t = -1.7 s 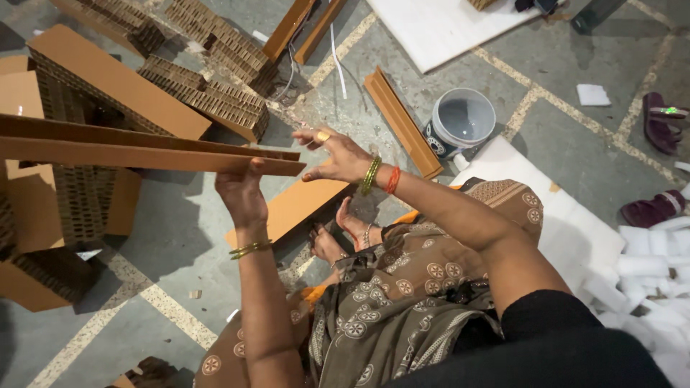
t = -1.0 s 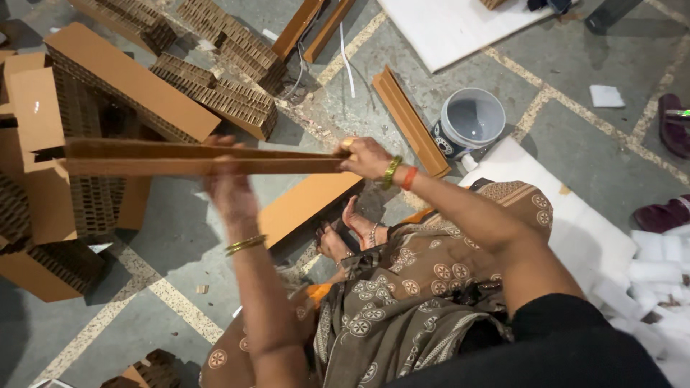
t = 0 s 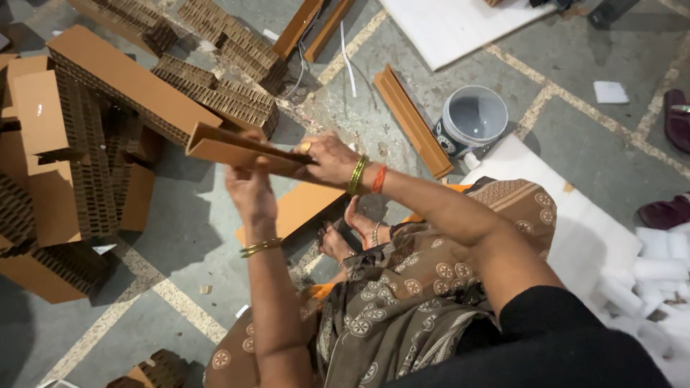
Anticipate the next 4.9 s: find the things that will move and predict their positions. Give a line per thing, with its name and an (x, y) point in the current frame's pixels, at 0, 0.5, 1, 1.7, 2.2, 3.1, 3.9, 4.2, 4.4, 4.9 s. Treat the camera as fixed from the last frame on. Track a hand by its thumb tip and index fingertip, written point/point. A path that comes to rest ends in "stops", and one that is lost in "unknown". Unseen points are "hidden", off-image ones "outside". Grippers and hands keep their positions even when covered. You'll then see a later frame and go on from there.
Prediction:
brown cardboard edge protector: (272, 158) (262, 175) (247, 174) (270, 190) (308, 199) (306, 207) (303, 212) (304, 211) (306, 205) (309, 207)
left hand: (262, 158)/(243, 140) (222, 163)/(209, 161) (148, 187)/(137, 181) (200, 224)/(189, 230) (254, 240)/(257, 248) (266, 247)/(265, 263) (268, 248)/(252, 250) (273, 249)/(241, 245) (276, 248)/(242, 215) (277, 251)/(255, 206)
right hand: (301, 166)/(295, 158) (308, 175)/(304, 170) (338, 157)/(327, 124) (352, 153)/(349, 147) (361, 162)/(363, 157) (360, 179)/(361, 170) (354, 193)/(330, 161) (356, 195)/(322, 164) stops

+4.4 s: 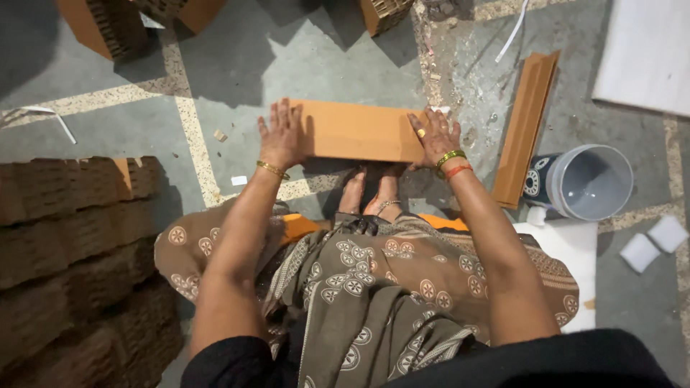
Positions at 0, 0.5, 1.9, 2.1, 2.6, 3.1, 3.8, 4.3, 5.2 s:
brown cardboard edge protector: (362, 147) (364, 141) (375, 126) (373, 130) (358, 125) (358, 132) (358, 136) (368, 128) (365, 119)
left hand: (305, 163)/(297, 106) (303, 165)/(316, 106) (301, 145)/(310, 102) (299, 152)/(307, 109) (360, 143)/(371, 103) (365, 157)/(370, 114) (288, 151)/(301, 118) (300, 150)/(308, 99) (294, 139)/(310, 93)
right hand: (413, 173)/(410, 114) (415, 177)/(408, 119) (417, 154)/(412, 112) (421, 156)/(412, 112) (373, 144)/(377, 98) (366, 156)/(377, 109) (398, 170)/(391, 127) (392, 157)/(397, 112) (384, 137)/(386, 92)

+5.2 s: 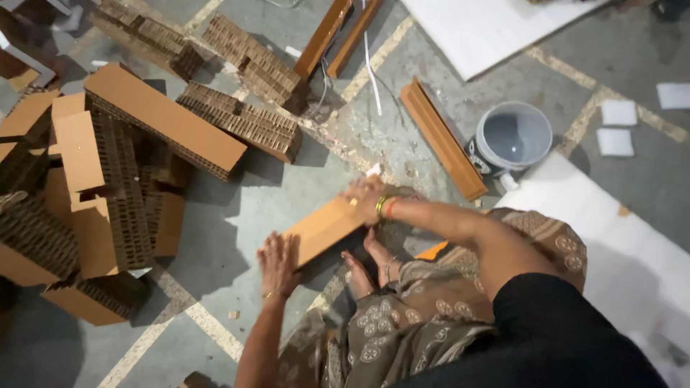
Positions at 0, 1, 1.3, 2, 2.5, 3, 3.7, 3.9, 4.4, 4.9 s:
brown cardboard edge protector: (327, 234) (340, 231) (329, 226) (320, 218) (340, 305) stops
brown cardboard edge protector: (357, 32) (357, 32) (357, 32) (365, 58) (282, 144) (284, 233) (290, 228) (289, 225) (293, 223) (311, 234)
left hand: (300, 276)/(288, 235) (315, 259)/(292, 231) (328, 256)/(316, 227) (325, 246)/(314, 219) (293, 221)/(294, 196) (292, 231)/(298, 210) (357, 241)/(331, 207) (357, 239)/(332, 209) (349, 228)/(335, 217) (305, 233)/(289, 204)
right hand: (364, 223)/(340, 192) (348, 165)/(347, 154) (344, 110)/(348, 104) (375, 104)/(370, 99) (377, 194)/(360, 177) (393, 218)/(374, 201) (382, 245)/(359, 202) (383, 248)/(362, 207) (366, 245)/(373, 229) (383, 242)/(374, 219)

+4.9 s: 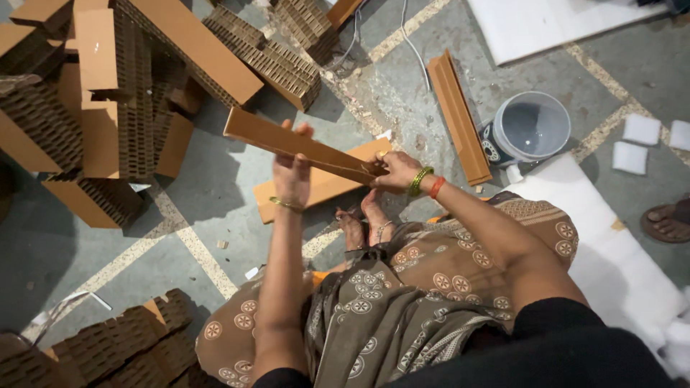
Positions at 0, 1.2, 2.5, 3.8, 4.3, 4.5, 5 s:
brown cardboard edge protector: (307, 151) (327, 155) (281, 166) (252, 164) (244, 143) (228, 146) (174, 166)
left hand: (303, 153)/(293, 127) (330, 150)/(317, 132) (261, 185)/(225, 145) (258, 166)/(238, 145) (303, 154)/(293, 144) (288, 151)/(274, 137) (297, 163)/(285, 147)
right hand: (374, 185)/(370, 165) (342, 164)/(340, 147) (305, 184)/(292, 143) (313, 181)/(307, 150) (301, 162)/(315, 152) (318, 183)/(312, 136) (310, 172)/(316, 153)

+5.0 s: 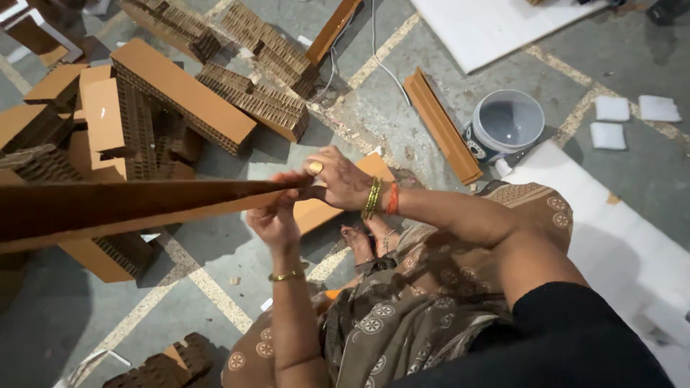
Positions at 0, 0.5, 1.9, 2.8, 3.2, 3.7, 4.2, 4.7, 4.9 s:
brown cardboard edge protector: (178, 204) (161, 168) (230, 171) (253, 174) (251, 196) (259, 183) (261, 175) (269, 171) (286, 173)
left hand: (290, 187)/(278, 175) (265, 179)/(258, 170) (268, 202)/(240, 174) (299, 200)/(263, 166) (268, 200)/(238, 167) (287, 200)/(250, 166) (226, 198)/(211, 183) (216, 197)/(200, 178) (234, 193)/(221, 177)
right hand: (305, 196)/(308, 178) (321, 203)/(311, 173) (276, 179)/(264, 165) (242, 194)/(221, 161) (254, 202)/(253, 190) (261, 199)/(245, 170) (293, 132)/(289, 96) (381, 120)/(381, 133) (378, 129)/(367, 144)

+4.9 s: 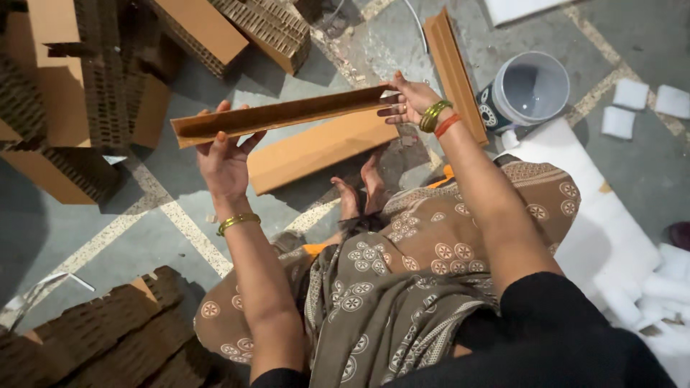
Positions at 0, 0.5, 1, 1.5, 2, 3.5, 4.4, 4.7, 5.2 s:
brown cardboard edge protector: (286, 114) (306, 108) (311, 111) (317, 118) (321, 122) (328, 128) (313, 137) (316, 135) (308, 139)
left hand: (224, 136)/(207, 112) (200, 132)/(209, 117) (234, 130)/(224, 123) (251, 139)/(238, 132) (256, 145)/(250, 134) (282, 178)/(272, 138) (274, 166)/(265, 141) (281, 168)/(268, 141) (337, 150)/(321, 115)
right hand: (400, 72)/(381, 88) (397, 77)/(393, 72) (381, 85)/(378, 71) (383, 93)/(381, 79) (385, 99)/(380, 86) (390, 136)/(365, 104) (368, 138)/(351, 110) (367, 132)/(349, 105) (334, 142)/(326, 116)

